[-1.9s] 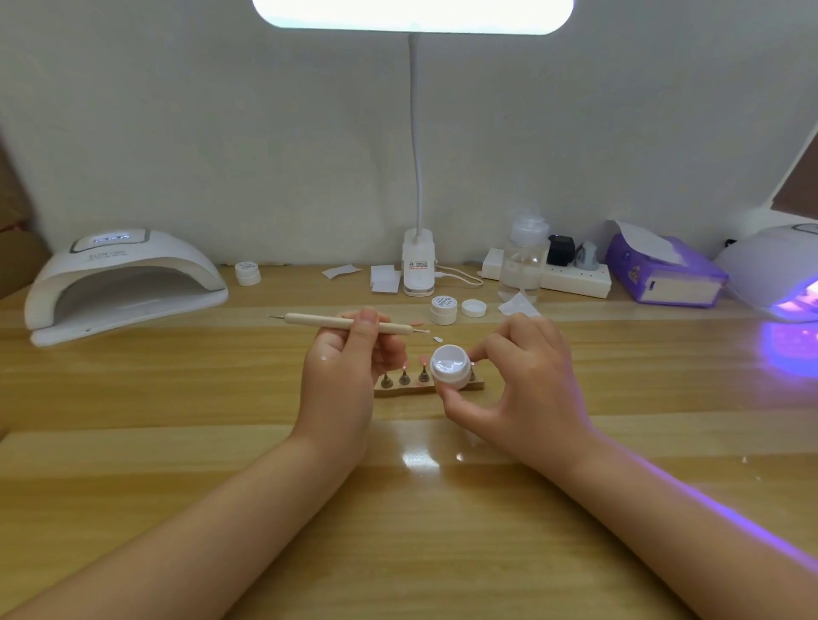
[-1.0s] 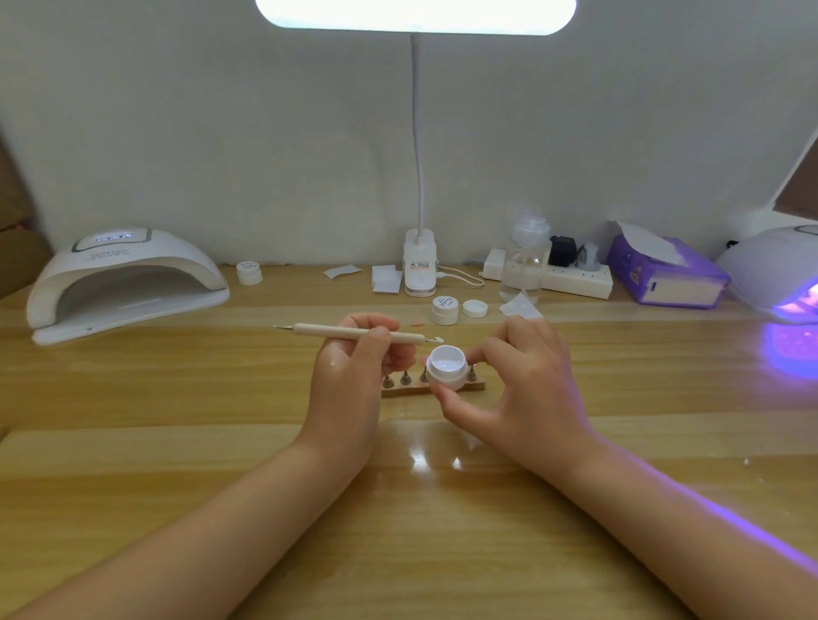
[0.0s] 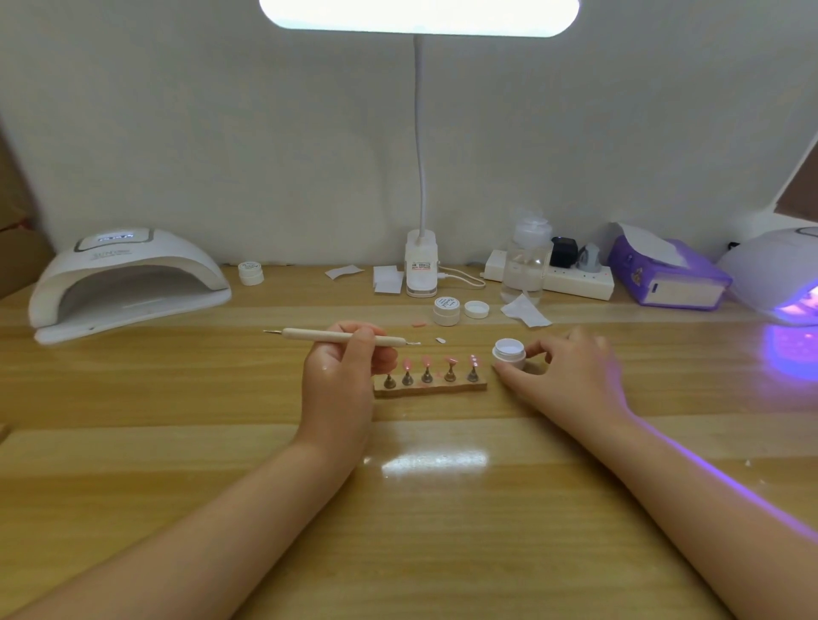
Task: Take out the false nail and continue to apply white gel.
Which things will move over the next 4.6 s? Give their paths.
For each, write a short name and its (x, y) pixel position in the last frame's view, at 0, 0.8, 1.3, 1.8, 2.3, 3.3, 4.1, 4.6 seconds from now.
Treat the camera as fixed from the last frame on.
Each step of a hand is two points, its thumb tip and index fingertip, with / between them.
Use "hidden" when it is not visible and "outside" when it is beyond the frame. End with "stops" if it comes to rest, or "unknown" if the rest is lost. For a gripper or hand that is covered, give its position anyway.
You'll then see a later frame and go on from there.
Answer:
cream dotting pen: (343, 337) (343, 337) (343, 337) (346, 338) (351, 338) (348, 339) (378, 343) (390, 348)
left hand: (366, 329)/(382, 335) (366, 330)/(382, 336) (366, 331)/(382, 337) (368, 330)/(386, 338) (373, 328)/(389, 337) (371, 329)/(385, 338) (409, 330)/(424, 342) (419, 339)/(436, 344)
right hand: (500, 356)/(517, 348) (463, 379)/(472, 358) (472, 381)/(476, 357) (450, 369)/(460, 376) (450, 358)/(459, 366) (460, 369)/(473, 387) (453, 365)/(450, 368) (454, 368)/(448, 365)

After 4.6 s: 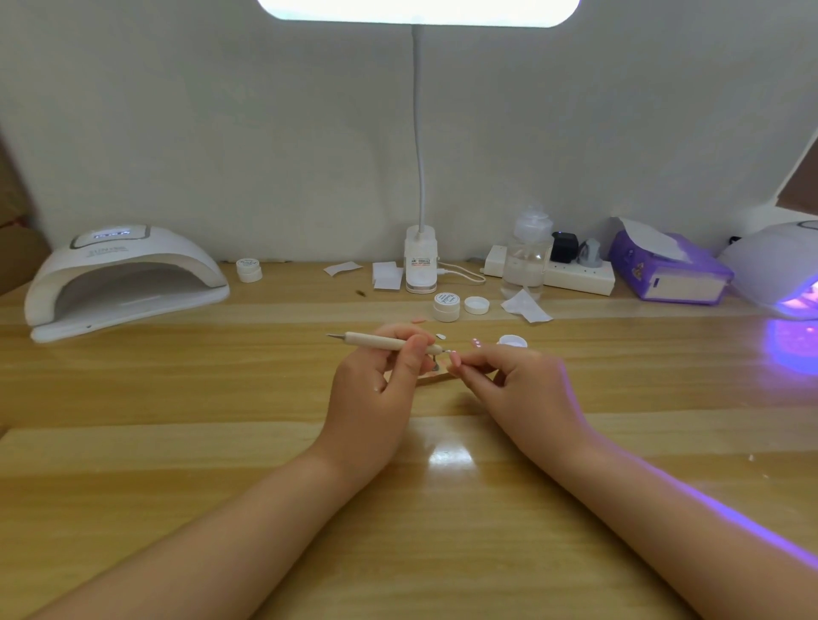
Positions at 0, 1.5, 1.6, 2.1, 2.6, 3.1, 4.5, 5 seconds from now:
cream dotting pen: (390, 344) (338, 329) (337, 329) (342, 329) (379, 342) (383, 344) (361, 336) (365, 338)
pink false nail on metal holder: (456, 360) (449, 372) (496, 312) (466, 342) (453, 352) (452, 353) (516, 310) (455, 348)
left hand: (419, 334)/(437, 340) (362, 312)/(384, 319) (360, 312)/(381, 319) (367, 313)/(388, 321) (412, 331)/(427, 331) (418, 336)/(429, 337) (394, 322)/(409, 322) (399, 326)/(415, 326)
right hand: (454, 364)/(448, 361) (444, 369)/(446, 375) (483, 319)/(480, 322) (458, 349)/(459, 354) (449, 356)/(443, 352) (449, 357)/(443, 352) (514, 303)/(514, 307) (448, 353)/(444, 353)

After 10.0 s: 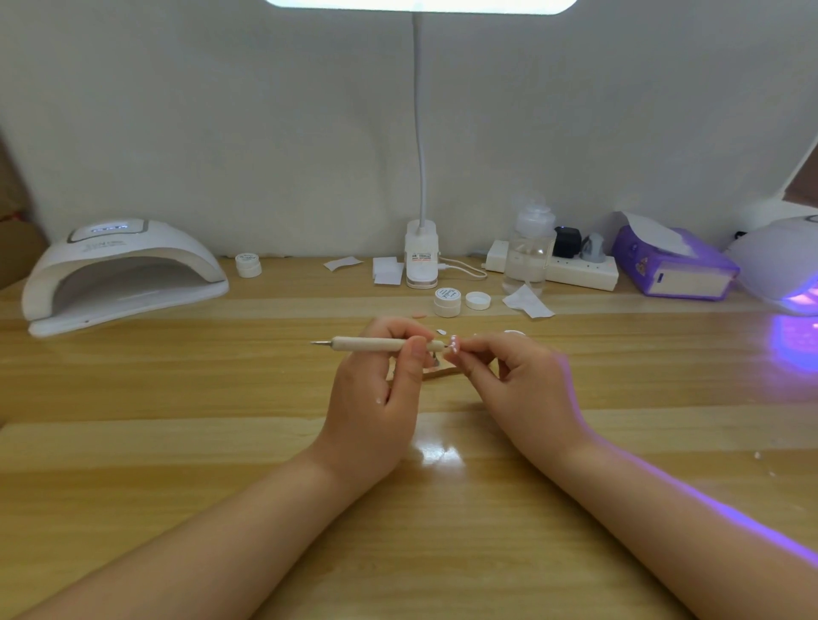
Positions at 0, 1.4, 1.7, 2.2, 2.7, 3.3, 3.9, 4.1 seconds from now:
cream dotting pen: (385, 345) (369, 337) (366, 335) (368, 336) (372, 334) (392, 338) stops
open white gel jar: (514, 334) (514, 334) (514, 334) (511, 346) (456, 359) (450, 364) stops
left hand: (420, 334)/(436, 336) (399, 325)/(414, 321) (396, 324)/(411, 320) (401, 326)/(415, 323) (409, 325)/(420, 329) (425, 336)/(434, 348) stops
right hand: (452, 353)/(448, 343) (453, 357)/(462, 373) (504, 329)/(523, 306) (497, 356)/(514, 343) (444, 383)/(463, 359) (441, 388)/(457, 359) stops

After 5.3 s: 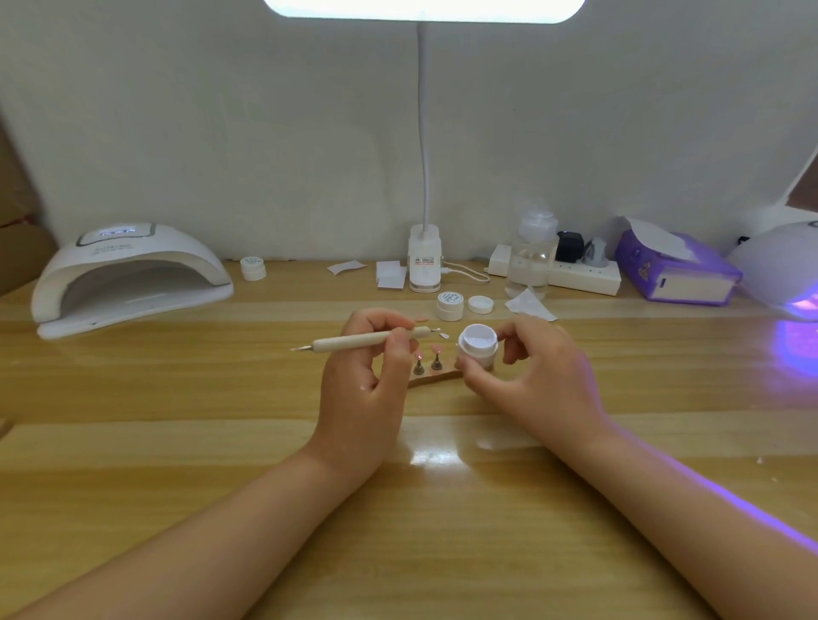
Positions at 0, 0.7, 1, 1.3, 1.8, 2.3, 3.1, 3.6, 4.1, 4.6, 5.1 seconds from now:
cream dotting pen: (368, 339) (345, 324) (345, 324) (346, 324) (346, 323) (347, 324) (354, 326) (360, 333) (365, 334) (363, 331) (375, 335)
open white gel jar: (477, 346) (522, 349) (528, 340) stops
pink false nail on metal holder: (437, 359) (437, 359) (437, 359) (437, 359) (437, 359) (437, 359) (443, 359) (445, 360) (443, 366) (456, 362) (454, 358)
left hand: (407, 326)/(415, 326) (360, 307)/(380, 328) (364, 309)/(381, 326) (364, 308)/(382, 326) (362, 307)/(383, 331) (363, 307)/(381, 329) (370, 311)/(386, 329) (371, 317)/(394, 335) (383, 321)/(403, 336) (381, 316)/(402, 336) (410, 323)/(422, 333)
right hand: (461, 361)/(492, 350) (511, 354)/(526, 345) (524, 341)/(549, 317) (484, 362)/(489, 352) (475, 367)/(475, 355) (477, 369)/(503, 373) (442, 361)/(441, 366) (445, 358)/(442, 364) (447, 358)/(448, 366) (461, 359)/(455, 361) (449, 364)/(450, 371)

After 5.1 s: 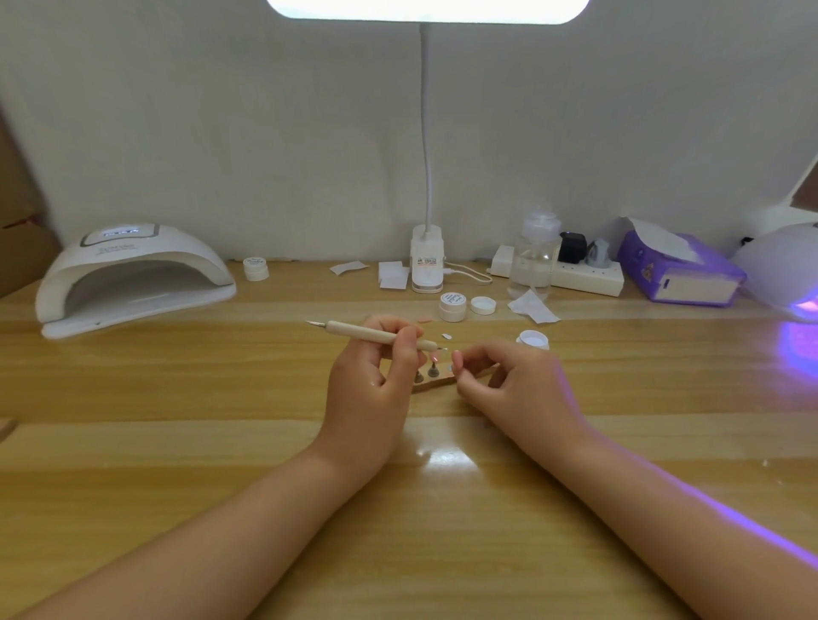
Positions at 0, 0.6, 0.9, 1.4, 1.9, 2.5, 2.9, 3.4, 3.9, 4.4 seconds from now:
cream dotting pen: (378, 336) (389, 340) (391, 340) (392, 340) (392, 340) (387, 339) (396, 344) stops
left hand: (413, 324)/(425, 334) (424, 331)/(436, 342) (423, 330)/(435, 342) (423, 332)/(435, 343) (422, 332)/(434, 341) (420, 328)/(433, 337) (424, 336)/(438, 346) stops

